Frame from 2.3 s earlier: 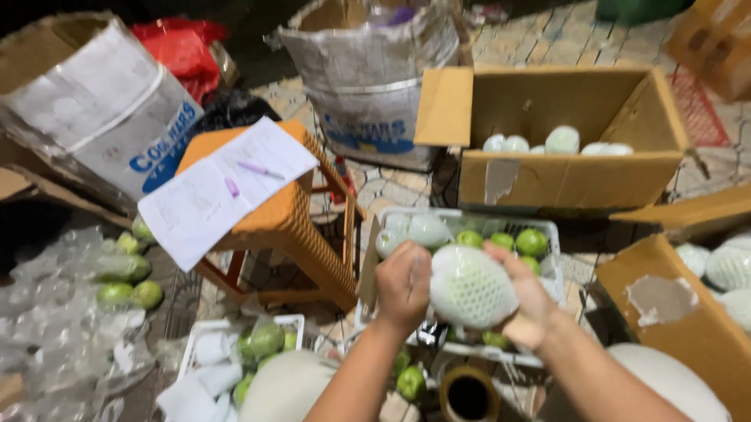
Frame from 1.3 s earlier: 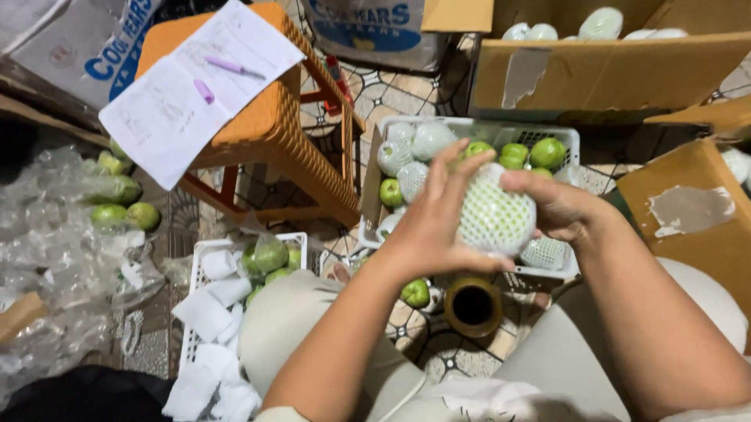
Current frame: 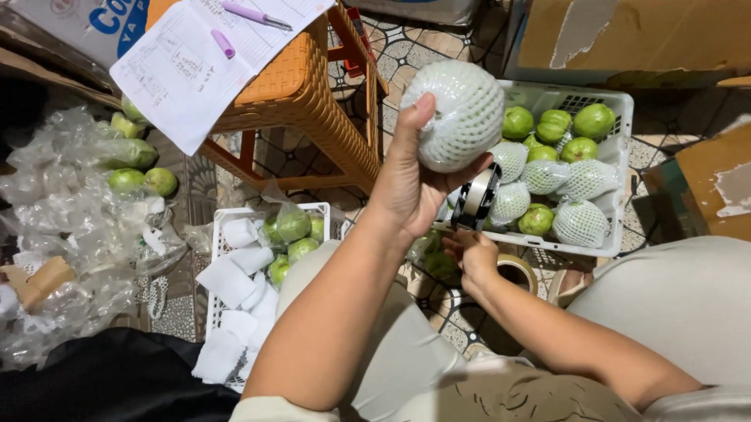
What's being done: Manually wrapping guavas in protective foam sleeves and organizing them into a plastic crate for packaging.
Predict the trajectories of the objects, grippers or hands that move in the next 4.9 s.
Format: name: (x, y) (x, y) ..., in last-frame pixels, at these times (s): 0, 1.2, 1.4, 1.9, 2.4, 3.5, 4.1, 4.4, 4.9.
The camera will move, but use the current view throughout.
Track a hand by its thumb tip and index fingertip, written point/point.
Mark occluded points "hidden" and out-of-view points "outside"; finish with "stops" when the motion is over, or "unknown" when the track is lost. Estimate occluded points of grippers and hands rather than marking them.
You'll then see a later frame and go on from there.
guava in white foam net and clear plastic: (453, 115) (457, 128) (463, 127) (491, 134) (505, 148) (491, 142) (489, 142) (537, 170) (491, 162)
left hand: (428, 99)/(452, 103) (446, 115)/(438, 102) (449, 121)/(447, 100) (482, 146)/(468, 100) (531, 165)/(470, 114) (512, 191)/(455, 105) (534, 185)/(448, 105) (553, 237)/(486, 100) (454, 132)/(474, 129)
right hand: (459, 228)/(457, 232) (456, 234)/(446, 235) (531, 156)/(516, 149) (597, 161)/(607, 81) (547, 170)/(553, 111) (525, 170)/(539, 116) (519, 196)/(548, 110) (538, 208)/(526, 110) (552, 169)/(557, 116)

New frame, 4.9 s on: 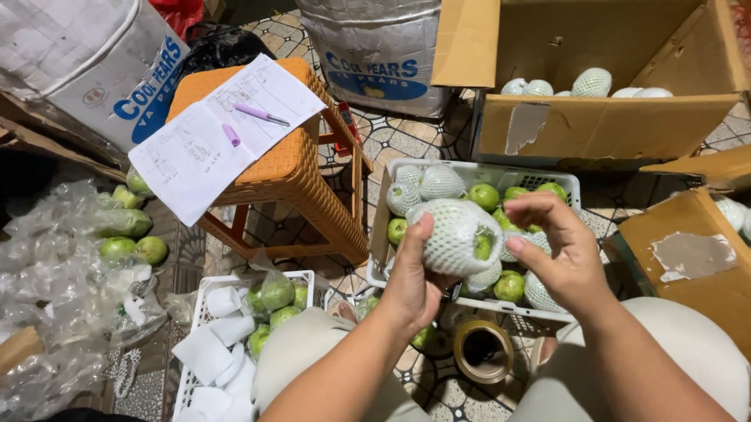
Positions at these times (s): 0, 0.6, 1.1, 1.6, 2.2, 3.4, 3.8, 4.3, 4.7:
guava in white foam net and clear plastic: (458, 237) (469, 243) (446, 233) (452, 239) (439, 226) (446, 235) (440, 230) (473, 256) (496, 281)
left hand: (425, 213)/(443, 209) (448, 215)/(449, 213) (434, 211)/(427, 212) (435, 207)/(444, 218) (425, 210)/(419, 198) (429, 214)/(434, 206) (407, 198)/(434, 210) (457, 215)/(462, 233) (494, 297)/(479, 201)
right hand: (506, 243)/(506, 202) (528, 217)/(526, 220) (492, 237)/(489, 237) (490, 249)/(488, 231) (547, 232)/(550, 229) (519, 227)/(521, 231) (503, 275)/(509, 239) (499, 254)/(504, 268) (517, 271)/(506, 274)

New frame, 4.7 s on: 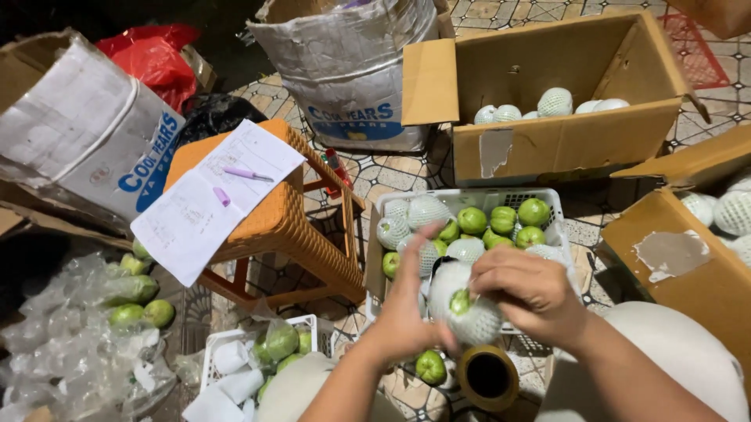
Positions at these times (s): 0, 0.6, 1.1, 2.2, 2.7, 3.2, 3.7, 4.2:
guava in white foam net and clear plastic: (465, 305) (489, 367) (443, 290) (469, 258) (451, 266) (359, 237) (367, 243) (378, 247)
left hand: (454, 321)/(438, 232) (468, 331)/(480, 326) (410, 251)/(429, 255) (456, 287)/(446, 292) (451, 291)/(427, 240) (317, 234)/(356, 226) (329, 237)/(359, 229) (341, 238)/(366, 233)
right hand: (483, 292)/(473, 296) (461, 316)/(454, 319) (441, 330)/(423, 282) (494, 223)/(475, 231) (480, 233)/(454, 251) (451, 309)/(448, 315) (445, 328)/(443, 329) (443, 329)/(446, 340)

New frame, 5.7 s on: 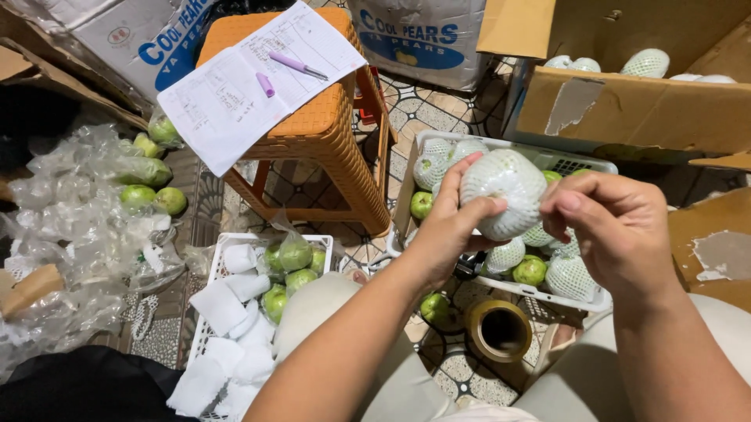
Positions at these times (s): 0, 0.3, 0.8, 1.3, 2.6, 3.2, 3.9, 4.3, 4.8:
guava in white foam net and clear plastic: (502, 193) (488, 182) (480, 174) (475, 180) hidden hidden hidden hidden hidden
guava in white foam net with exposed green end: (467, 151) (467, 151) (467, 151) (467, 151) (467, 151) (467, 151) (451, 157) (468, 142) hidden
left hand: (502, 204)/(483, 156) (502, 208)/(461, 148) (501, 215)/(452, 145) (506, 205)/(440, 136) (491, 231)/(488, 206) (424, 175)/(426, 162) unknown
right hand: (561, 198)/(549, 208) (532, 206)/(527, 223) (511, 203)/(513, 222) (499, 221)/(496, 226) unknown

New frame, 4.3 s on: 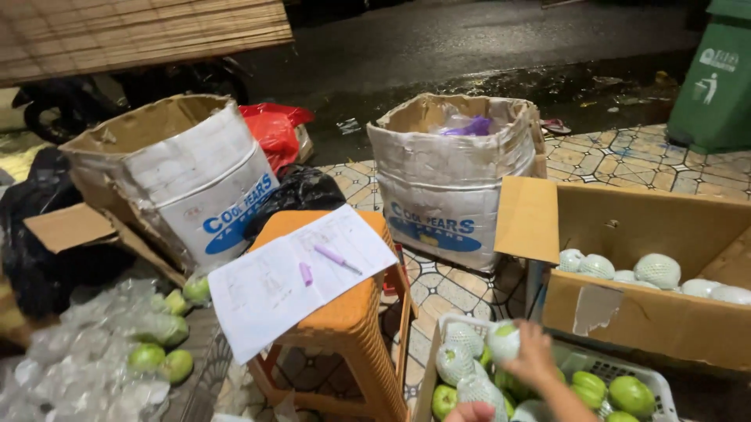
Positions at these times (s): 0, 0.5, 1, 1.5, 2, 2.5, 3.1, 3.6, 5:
guava in white foam net with exposed green end: (506, 343) outside outside outside outside outside outside outside outside
right hand: (496, 362)/(514, 323) outside/(629, 377) outside/(561, 396) outside/(594, 384) (609, 416)/(615, 385) outside/(618, 387) (602, 411)/(619, 388) (635, 382)/(635, 382) outside

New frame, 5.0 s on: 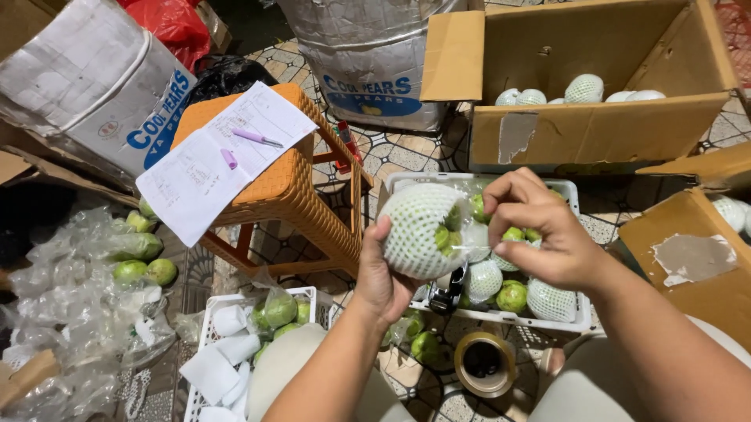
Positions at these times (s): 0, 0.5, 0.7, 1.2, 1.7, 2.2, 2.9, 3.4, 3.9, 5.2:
guava in white foam net with exposed green end: (425, 231) (423, 233) (421, 226) (422, 228) (425, 234) (424, 230) (469, 258) (489, 366) (482, 327) (466, 226)
left hand: (383, 213)/(419, 208) (389, 225)/(414, 210) (378, 216)/(410, 201) (374, 219)/(410, 204) (387, 220)/(418, 210) (382, 216)/(431, 212) (434, 231)/(494, 260) (493, 337)/(498, 253) (439, 236)/(469, 235) (426, 249)/(427, 265)
right hand: (489, 246)/(493, 249) (467, 245)/(478, 214) (483, 217)/(502, 200) (508, 210)/(525, 200) (490, 196)/(493, 203) (481, 267)/(473, 230) (513, 236)/(505, 251) (460, 313)/(464, 323) (438, 294)/(418, 273) (501, 188)/(456, 200)

